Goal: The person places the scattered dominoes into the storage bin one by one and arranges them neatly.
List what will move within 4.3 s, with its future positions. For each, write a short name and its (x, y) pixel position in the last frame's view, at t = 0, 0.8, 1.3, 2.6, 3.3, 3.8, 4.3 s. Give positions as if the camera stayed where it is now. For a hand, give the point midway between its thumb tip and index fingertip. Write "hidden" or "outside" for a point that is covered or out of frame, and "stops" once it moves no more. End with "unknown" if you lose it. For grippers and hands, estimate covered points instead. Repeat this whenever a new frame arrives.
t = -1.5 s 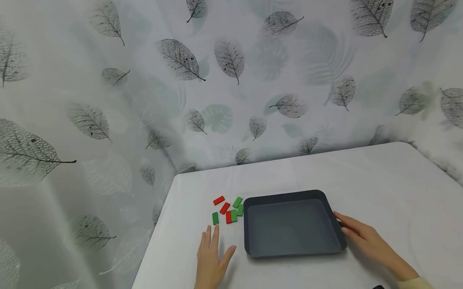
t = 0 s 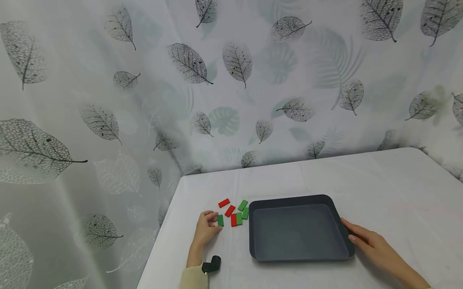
green domino: (221, 220) (222, 212) (254, 204) (326, 218) (333, 224) stops
left hand: (222, 221) (224, 213) (255, 205) (328, 219) (335, 224) (336, 225) (323, 213)

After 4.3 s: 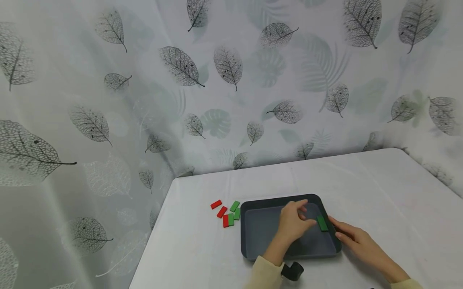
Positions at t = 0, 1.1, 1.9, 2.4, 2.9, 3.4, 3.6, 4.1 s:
red domino: (222, 212) (222, 212) (222, 212) (222, 212) (220, 211) (228, 200) (239, 199) (276, 202)
left hand: (311, 211) (221, 211) (222, 212) (223, 214) (221, 213) (230, 201) (242, 200) (278, 202)

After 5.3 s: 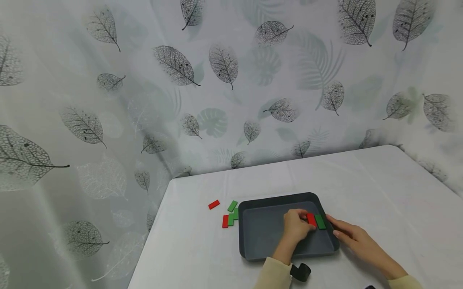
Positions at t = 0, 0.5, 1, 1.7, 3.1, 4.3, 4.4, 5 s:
red domino: (214, 205) (214, 205) (214, 205) (214, 205) (216, 208) (217, 208) (216, 207) (222, 198)
left hand: (315, 221) (317, 222) (316, 222) (296, 202) (215, 208) (218, 209) (218, 208) (224, 199)

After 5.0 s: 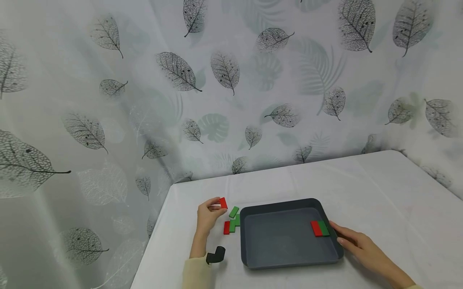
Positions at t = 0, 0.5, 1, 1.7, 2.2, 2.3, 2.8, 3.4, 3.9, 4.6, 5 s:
red domino: (224, 203) (264, 203) (299, 216) (310, 227) stops
left hand: (225, 204) (265, 204) (301, 217) (312, 227) (313, 229) (313, 229) (312, 228) (271, 198) (228, 213) (229, 225) (229, 227)

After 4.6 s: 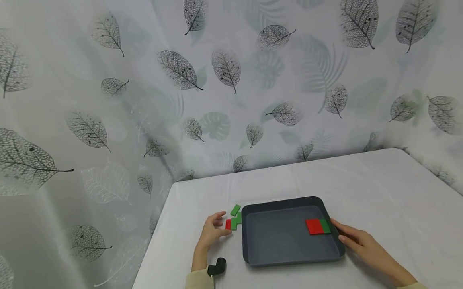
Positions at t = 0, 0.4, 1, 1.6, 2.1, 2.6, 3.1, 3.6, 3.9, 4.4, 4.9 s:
red domino: (229, 225) (229, 225) (228, 225) (227, 224) (225, 217) (235, 210) (263, 210) (287, 216) (296, 219) (304, 226) (304, 227)
left hand: (230, 223) (231, 225) (231, 226) (230, 226) (228, 217) (238, 211) (265, 211) (290, 217) (299, 220) (306, 226) (307, 228)

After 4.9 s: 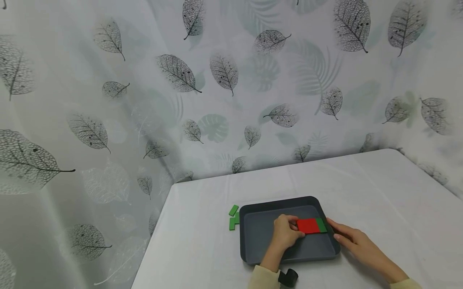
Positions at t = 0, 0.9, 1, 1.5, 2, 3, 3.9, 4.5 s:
green domino: (232, 224) (232, 224) (232, 224) (232, 224) (232, 224) (232, 224) (229, 221) (229, 209)
left hand: (303, 227) (303, 226) (303, 226) (278, 204) (229, 208) (234, 224) (232, 224) (232, 210)

